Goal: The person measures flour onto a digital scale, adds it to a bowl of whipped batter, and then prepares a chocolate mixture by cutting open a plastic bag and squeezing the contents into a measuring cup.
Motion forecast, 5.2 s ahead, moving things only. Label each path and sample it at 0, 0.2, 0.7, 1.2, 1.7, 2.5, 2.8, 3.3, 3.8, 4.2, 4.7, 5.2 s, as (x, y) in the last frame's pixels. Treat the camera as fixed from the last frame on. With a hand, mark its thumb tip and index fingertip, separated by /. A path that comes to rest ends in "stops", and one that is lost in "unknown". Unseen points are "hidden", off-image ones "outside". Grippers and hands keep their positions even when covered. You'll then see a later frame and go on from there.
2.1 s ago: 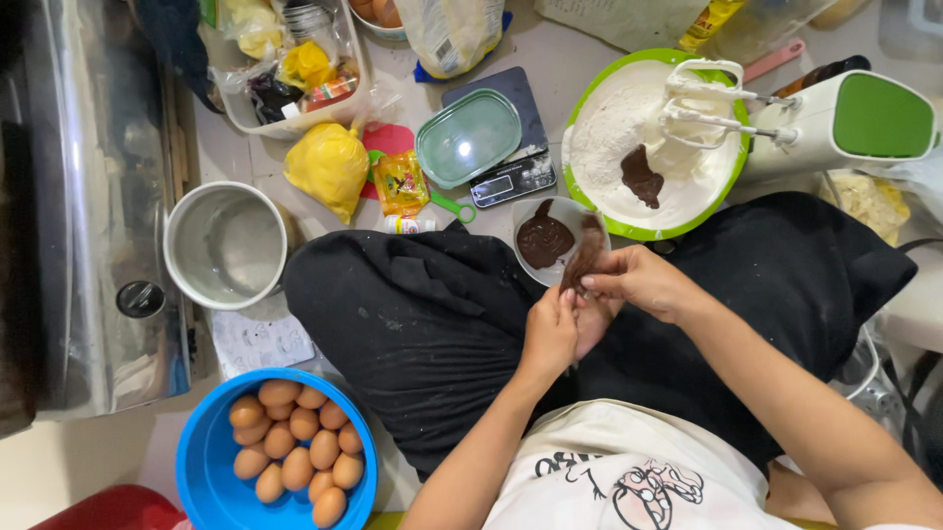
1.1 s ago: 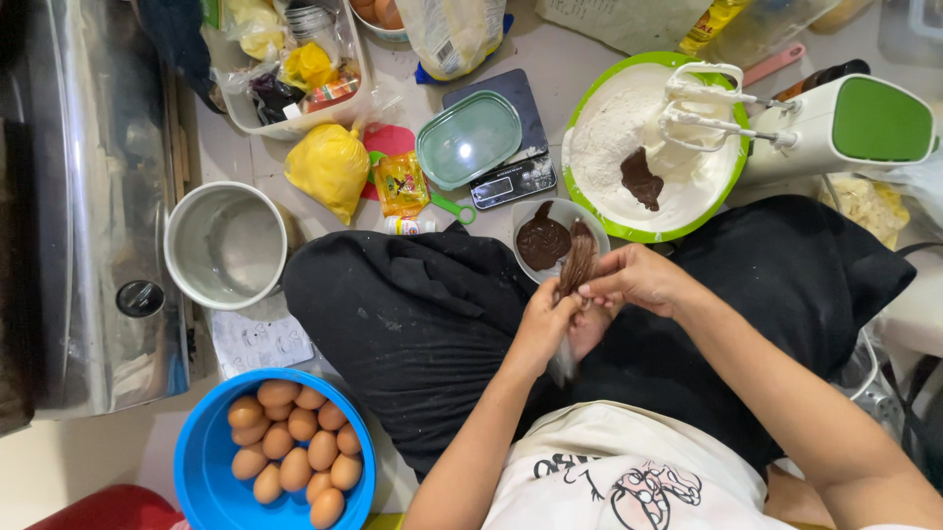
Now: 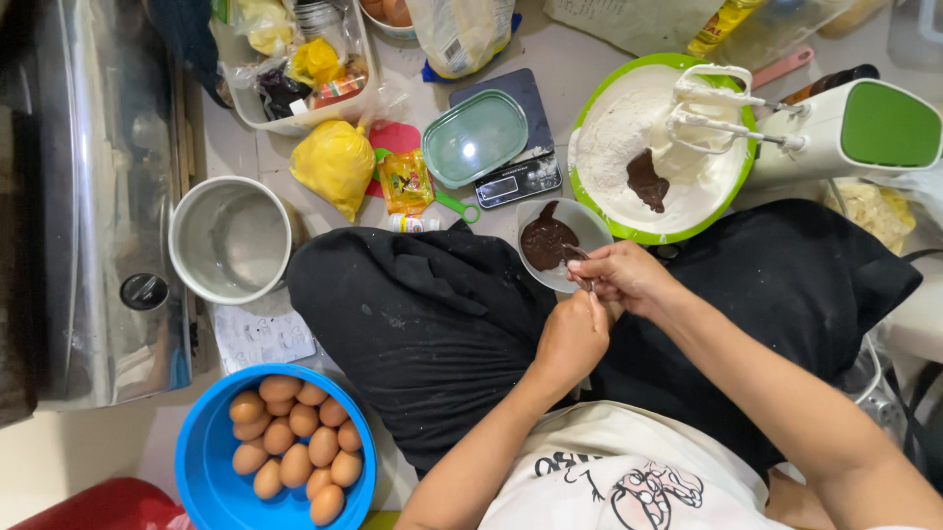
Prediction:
small plastic bag of chocolate: (589, 284) (591, 282) (572, 268) (581, 278) (579, 278) (546, 275) (546, 284) (518, 273) (343, 182) (380, 208) stops
left hand: (594, 292)/(592, 312) (597, 293)/(594, 317) (572, 277)/(566, 309) (588, 291)/(592, 323) (588, 293)/(596, 317) (538, 266)/(546, 255) (555, 272)/(556, 267) (506, 250)/(508, 243) (341, 207)/(272, 191) (524, 244)/(484, 193) (535, 308)/(497, 253) (526, 308)/(528, 292)
right hand: (570, 268)/(578, 277) (573, 257)/(576, 264) (587, 246)/(571, 265) (571, 253)/(572, 268) (571, 243)/(566, 258) (585, 269)/(573, 260) (587, 260)/(577, 242) (569, 258)/(559, 246) (545, 239)/(534, 225) (584, 232)/(576, 219) (640, 289)/(633, 276) (654, 308)/(647, 300)

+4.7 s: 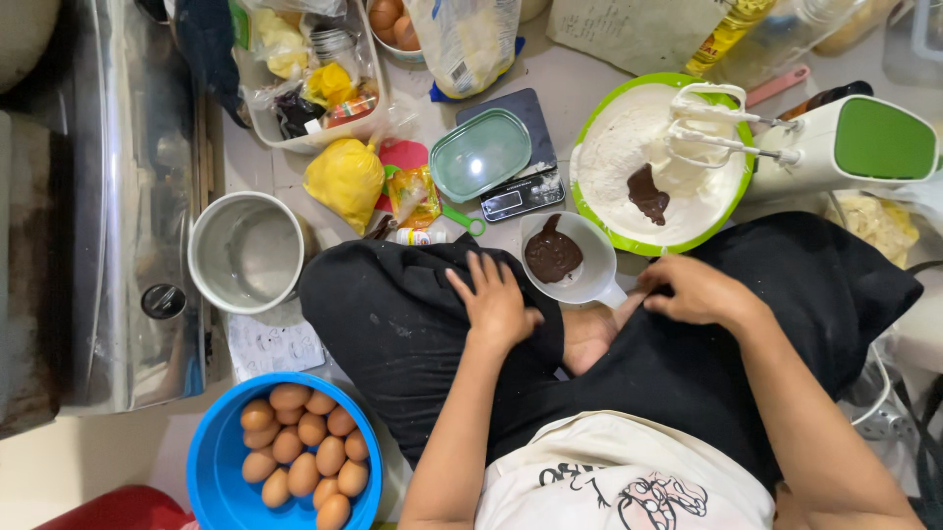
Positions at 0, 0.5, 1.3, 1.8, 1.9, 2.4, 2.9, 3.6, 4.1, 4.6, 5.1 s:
blue and white condensed milk pouch: hidden hidden hidden hidden outside outside outside outside (614, 436) (620, 395) (634, 356)
small white screw cap: hidden hidden hidden hidden hidden outside outside outside (821, 277) (643, 310) hidden
left hand: (539, 318)/(502, 265) (531, 320)/(533, 304) (556, 286)/(527, 222) (795, 313)/(839, 238) (858, 327)/(924, 254) outside outside outside (644, 371)/(655, 367) (605, 331)/(611, 323) (616, 299)/(621, 307)
right hand: (643, 300)/(636, 288) (658, 320)/(651, 312) (642, 295)/(643, 271) (814, 270)/(821, 247) (891, 286)/(898, 261) outside outside outside (693, 385)/(709, 382) (654, 316)/(644, 311) (724, 280)/(701, 287)

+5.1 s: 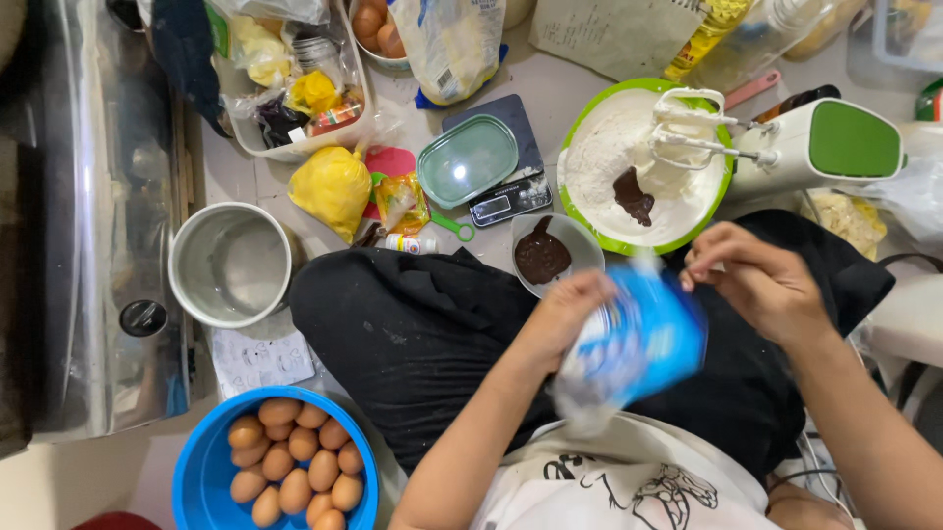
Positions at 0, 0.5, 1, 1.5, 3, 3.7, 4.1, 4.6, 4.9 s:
blue and white condensed milk pouch: (631, 346) (656, 278) (647, 270) (642, 277) (638, 286) (628, 287) (599, 306) (536, 309) (516, 313)
small white screw cap: hidden hidden hidden hidden hidden (685, 300) (688, 257) (604, 248) (584, 250)
left hand: (613, 290)/(619, 297) (612, 260)/(611, 246) (624, 262)/(609, 252) (608, 264)/(602, 260) (606, 269)/(594, 259) (593, 267)/(584, 261) (585, 280)/(572, 266) (535, 291)/(548, 273) (528, 297)/(538, 269)
right hand: (719, 266)/(697, 274) (675, 330)/(671, 330) (665, 312)/(662, 310) (662, 318)/(651, 305) (656, 327)/(642, 316) (668, 313)/(667, 293) (678, 269)/(654, 237) (607, 255)/(601, 231) (587, 253)/(578, 241)

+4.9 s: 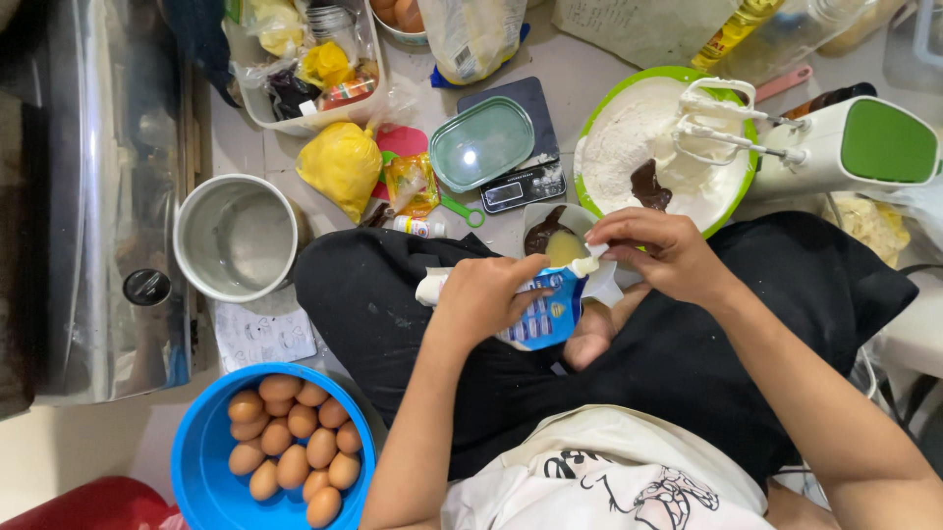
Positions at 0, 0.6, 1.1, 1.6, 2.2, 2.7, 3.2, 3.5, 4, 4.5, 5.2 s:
blue and white condensed milk pouch: (523, 308) (521, 316) (520, 335) (557, 350) (588, 337) (532, 325) (518, 322) (516, 330) (519, 367) (521, 358) (539, 259)
small white screw cap: (598, 247) (592, 274) (598, 291) (631, 273) (630, 268) (629, 263) (600, 261) (590, 280) (593, 331) (595, 318) hidden
left hand: (537, 293)/(550, 264) (548, 298)/(556, 268) (550, 312)/(560, 283) (571, 320)/(571, 303) (585, 287)/(584, 299) (556, 280)/(542, 270) (561, 289)/(553, 276) (559, 298)/(559, 280) (571, 336)/(580, 319) (574, 324)/(575, 308) (545, 224)/(551, 219)
right hand: (601, 250)/(592, 238) (595, 277)/(583, 262) (598, 295)/(586, 279) (625, 280)/(611, 277) (601, 290)/(595, 294) (639, 270)/(614, 252) (600, 270)/(591, 251) (592, 283)/(590, 273) (597, 339)/(590, 322) (594, 324)/(604, 322) (630, 207)/(630, 270)

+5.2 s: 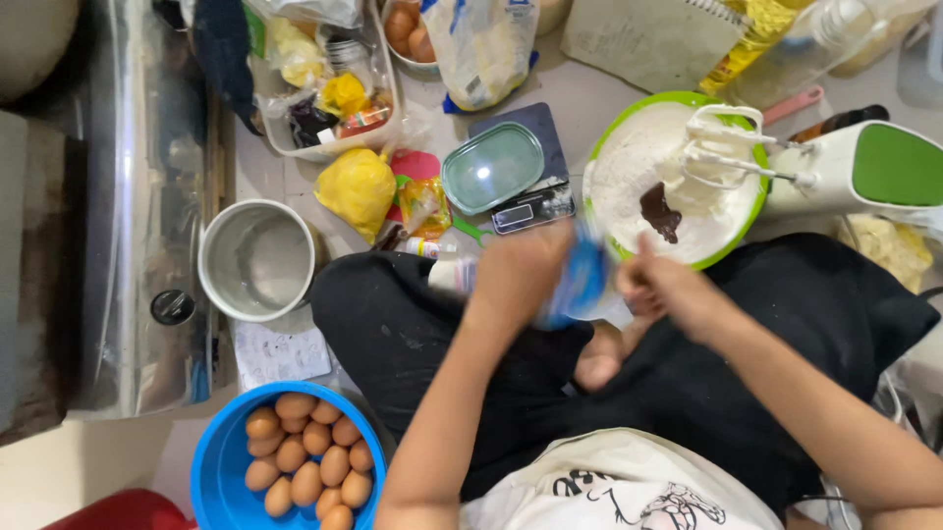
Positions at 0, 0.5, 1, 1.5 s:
blue and white condensed milk pouch: (548, 280) (596, 28) (620, 72) (620, 72)
translucent plastic measuring cup: (601, 289) (601, 289) (586, 271) (554, 241)
left hand: (553, 247)/(559, 242) (641, 58)/(551, 4) (539, 273)/(499, 241) (534, 252)/(511, 222)
right hand: (637, 231)/(638, 293) (681, 247)/(678, 260) (629, 314)/(623, 287) (571, 291)/(579, 280)

